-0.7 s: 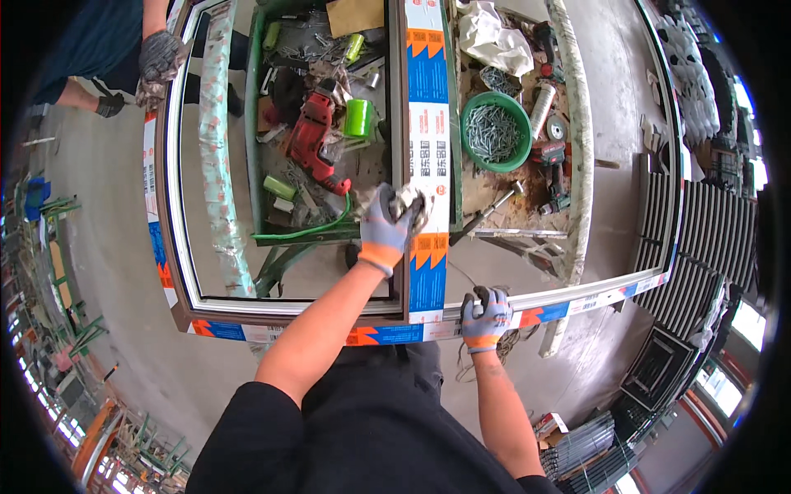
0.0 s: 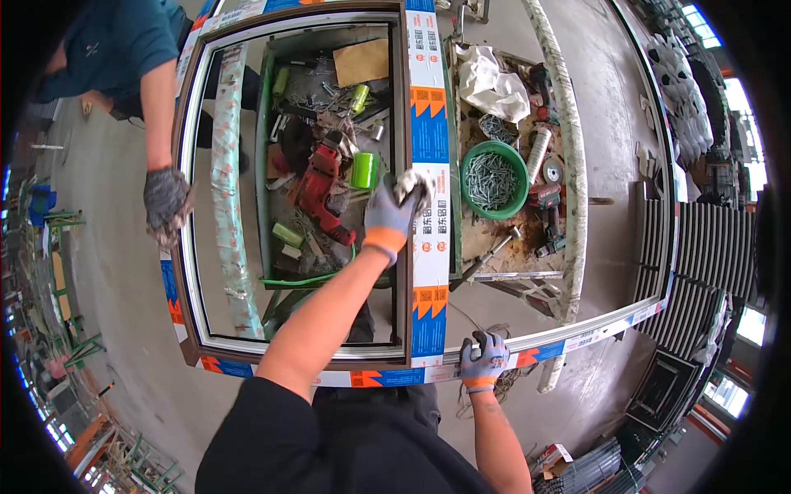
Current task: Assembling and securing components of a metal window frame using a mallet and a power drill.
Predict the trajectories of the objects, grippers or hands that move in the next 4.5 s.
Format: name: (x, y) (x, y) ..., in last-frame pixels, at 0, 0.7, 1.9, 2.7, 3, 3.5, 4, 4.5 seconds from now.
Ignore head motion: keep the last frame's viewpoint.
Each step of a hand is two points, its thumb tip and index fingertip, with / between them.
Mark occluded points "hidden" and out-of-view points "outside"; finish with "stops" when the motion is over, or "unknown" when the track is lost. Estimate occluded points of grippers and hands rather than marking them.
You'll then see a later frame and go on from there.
stained white cloth rag: (414, 188) (391, 31) (415, 254) (407, 373) (403, 383) (459, 403) (427, 360) (426, 327)
left hand: (419, 193)/(387, 171) (396, 32)/(375, 39) (415, 260)/(397, 237) (384, 383)/(408, 371) (361, 365)/(365, 353) (425, 395)/(432, 361) (348, 369)/(341, 349) (290, 353)/(282, 337)
right hand: (469, 343)/(478, 337) (463, 342)/(472, 335) (465, 339)/(476, 333) (423, 387)/(435, 365) (463, 399)/(460, 396) (492, 414)/(485, 400) (448, 346)/(458, 329) (400, 254)/(409, 238)

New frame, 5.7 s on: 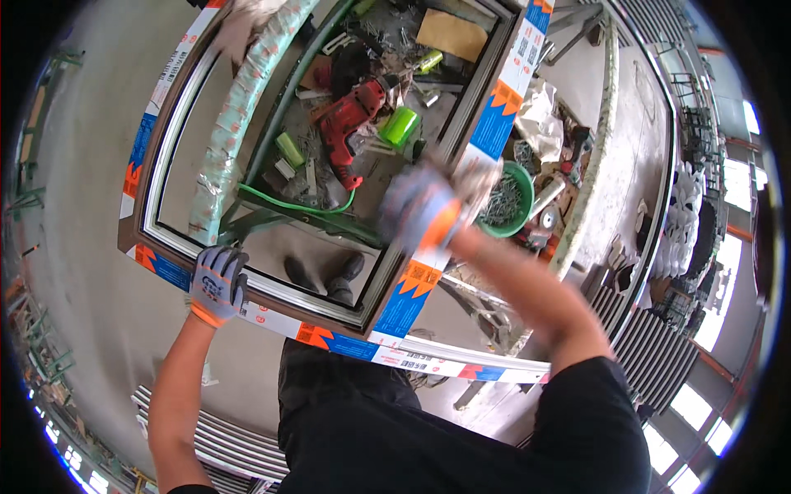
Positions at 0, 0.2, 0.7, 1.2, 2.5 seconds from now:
stained white cloth rag: (471, 184) (419, 266) (501, 107) (459, 207) (406, 293)
right hand: (398, 219)/(405, 212) (359, 302)/(366, 295) (437, 101)/(448, 102) (391, 236)/(401, 224) (338, 306)/(353, 297)

